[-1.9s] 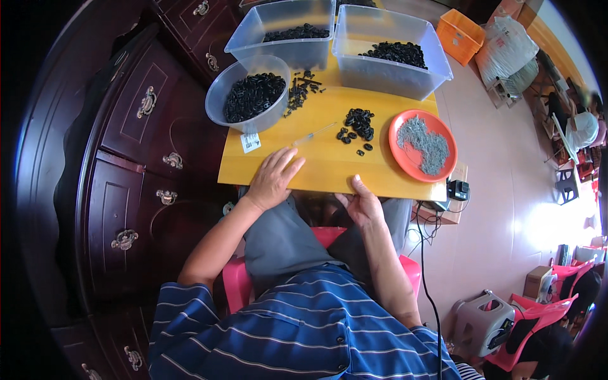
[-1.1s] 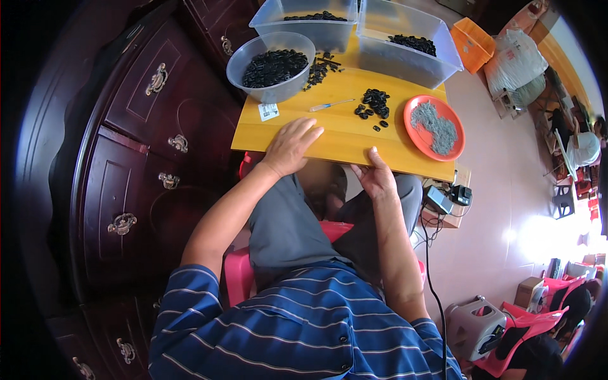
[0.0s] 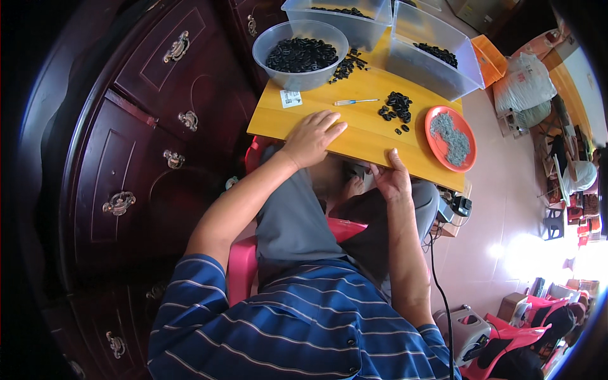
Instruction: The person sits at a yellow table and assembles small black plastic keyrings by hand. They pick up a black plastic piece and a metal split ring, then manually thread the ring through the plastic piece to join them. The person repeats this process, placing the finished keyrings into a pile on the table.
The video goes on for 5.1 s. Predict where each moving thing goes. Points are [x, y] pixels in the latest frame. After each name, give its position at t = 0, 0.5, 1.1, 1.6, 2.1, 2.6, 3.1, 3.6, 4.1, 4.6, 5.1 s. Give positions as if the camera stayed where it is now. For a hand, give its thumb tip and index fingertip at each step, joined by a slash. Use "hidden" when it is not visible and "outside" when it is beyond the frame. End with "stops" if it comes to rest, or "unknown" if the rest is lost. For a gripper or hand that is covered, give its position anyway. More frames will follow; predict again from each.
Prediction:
left hand: [324, 143]/[345, 124] [324, 143]/[344, 124] [328, 141]/[344, 124] [328, 143]/[344, 124] [330, 140]/[343, 125] [327, 142]/[343, 123] [318, 138]/[340, 121] [316, 142]/[338, 125] [317, 145]/[336, 130] [349, 148]/[364, 124] [384, 132]/[400, 113]
right hand: [394, 149]/[388, 145] [394, 150]/[389, 145] [396, 150]/[391, 145] [397, 150]/[391, 146] [397, 150]/[392, 146] [397, 150]/[393, 145] [388, 149]/[384, 145] [384, 153]/[381, 149] [384, 159]/[381, 157] [366, 172]/[354, 175] [358, 175]/[350, 177]

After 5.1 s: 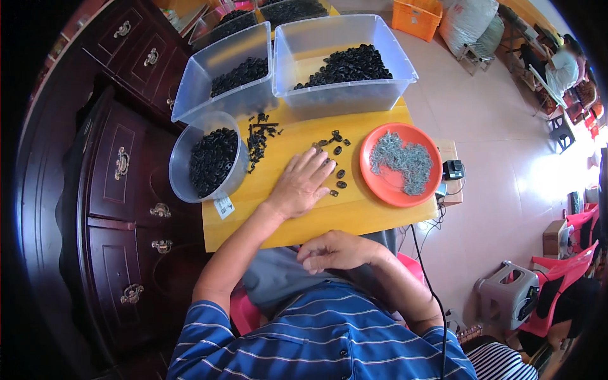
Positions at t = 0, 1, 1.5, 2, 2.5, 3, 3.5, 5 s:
black oval plastic piece: [333, 193] [333, 193] [328, 200] [322, 208] [329, 209] [327, 211] [327, 212] [372, 181]
small metal ring: hidden hidden hidden [305, 230] [321, 214] [322, 212] [323, 214] hidden
left hand: [326, 191]/[332, 164] [234, 221]/[233, 220] [278, 244]/[275, 244] [301, 234]/[302, 229] [315, 216]/[315, 201] [317, 214]/[316, 196] [315, 214]/[314, 197] [341, 198]/[342, 184]
right hand: [306, 265]/[303, 264] [326, 216]/[327, 211] [335, 194]/[340, 191] [325, 209]/[325, 206] [333, 208]/[328, 202] [331, 211]/[327, 205] [329, 214]/[325, 206] [377, 183]/[377, 174]

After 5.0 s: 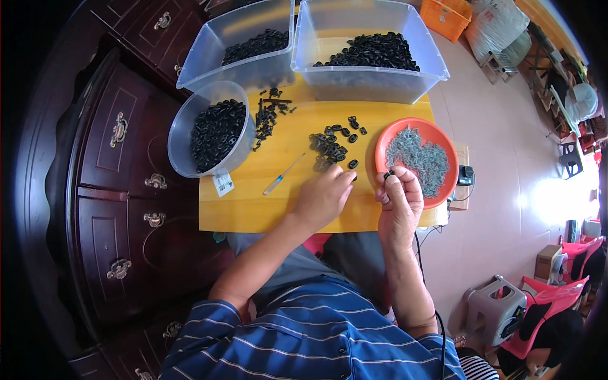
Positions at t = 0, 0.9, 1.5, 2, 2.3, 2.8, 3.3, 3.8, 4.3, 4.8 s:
black oval plastic piece: [388, 176] [375, 177] [367, 181] [367, 181] [361, 185] [346, 194] stops
black oval plastic piece: [354, 178] hidden hidden hidden [337, 196] [332, 191] [334, 190] [334, 190] [338, 193] [343, 193]
small metal ring: hidden [375, 175] [367, 178] [367, 178] [359, 182] [341, 195] [343, 193] [343, 194] hidden hidden
left hand: [350, 189]/[353, 175] [372, 226]/[376, 218] [366, 228]/[362, 222] [366, 227]/[368, 222] [337, 205]/[341, 191] [333, 200]/[336, 181] [333, 199]/[337, 179] [333, 198]/[339, 180] [339, 201]/[345, 181] [346, 208]/[351, 173]
right hand: [392, 179]/[393, 169] [379, 181]/[378, 174] [371, 185]/[371, 177] [372, 183]/[372, 175] [367, 186]/[366, 178] [348, 199]/[347, 189] [350, 197]/[349, 188] [350, 196]/[349, 187] [348, 196]/[346, 188] [351, 192]/[343, 192]

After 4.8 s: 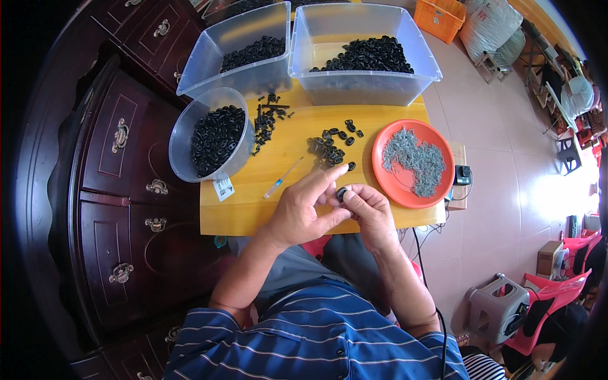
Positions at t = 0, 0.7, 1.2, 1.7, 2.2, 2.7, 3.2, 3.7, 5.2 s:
left hand: [344, 209]/[347, 174] [344, 202]/[347, 183] [341, 202]/[346, 182] [338, 204]/[345, 184] [340, 202]/[345, 184] [342, 200]/[345, 183] [341, 200]/[344, 185] [341, 203]/[340, 187] [342, 201]/[337, 180]

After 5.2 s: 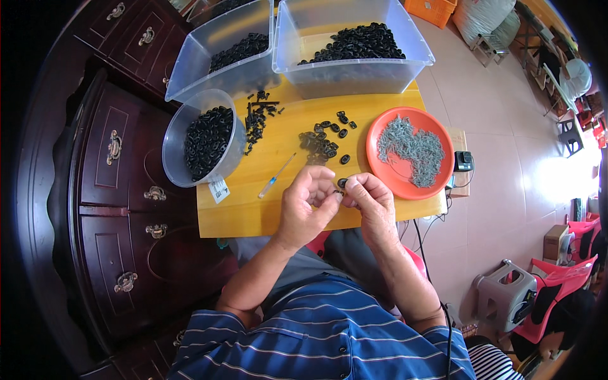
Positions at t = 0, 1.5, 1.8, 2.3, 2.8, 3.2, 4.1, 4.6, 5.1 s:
black oval plastic piece: [343, 183] [339, 188] [337, 187] [333, 186] [331, 189] [327, 194] hidden hidden [279, 183]
black oval plastic piece: [337, 193] [336, 189] [335, 189] [331, 187] [329, 190] [326, 194] hidden hidden [279, 183]
left hand: [338, 196]/[331, 175] [332, 196]/[338, 176] [332, 198]/[338, 177] [329, 198]/[334, 176] [330, 196]/[335, 180] [327, 198]/[330, 186] [308, 166]/[303, 147] [327, 155]/[329, 146] [389, 161]/[388, 159]
right hand: [352, 181]/[347, 186] [348, 185]/[341, 188] [348, 183]/[340, 187] [343, 183]/[334, 188] [339, 185]/[331, 191] [335, 190]/[329, 194] [323, 213]/[325, 203] [322, 213]/[323, 203] [317, 216]/[320, 207]

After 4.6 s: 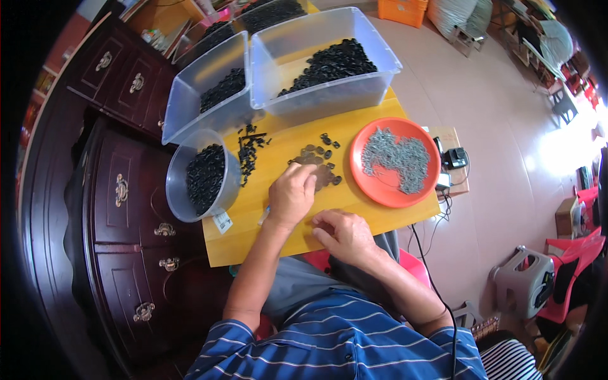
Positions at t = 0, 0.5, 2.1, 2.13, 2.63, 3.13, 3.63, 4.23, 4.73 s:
small metal ring: hidden hidden [315, 221] [316, 221] [315, 220] [313, 214] [296, 209] [292, 211] [301, 210]
black oval plastic piece: hidden hidden [310, 191] [310, 191] [310, 191] [310, 191] [310, 191] [310, 191] [314, 205]
left hand: [315, 177]/[316, 168] [375, 173]/[375, 171] [310, 225]/[309, 224] [309, 225]/[308, 224] [310, 219]/[311, 223] [311, 215]/[313, 221] [295, 212]/[296, 216] [290, 213]/[291, 217] [298, 212]/[299, 213]
right hand: [318, 233]/[318, 223] [314, 235]/[316, 227] [321, 218]/[318, 223] [320, 219]/[318, 223] [320, 220]/[322, 220] [361, 183]/[363, 182] [339, 197]/[339, 187] [320, 192]/[323, 186] [319, 205]/[316, 202]

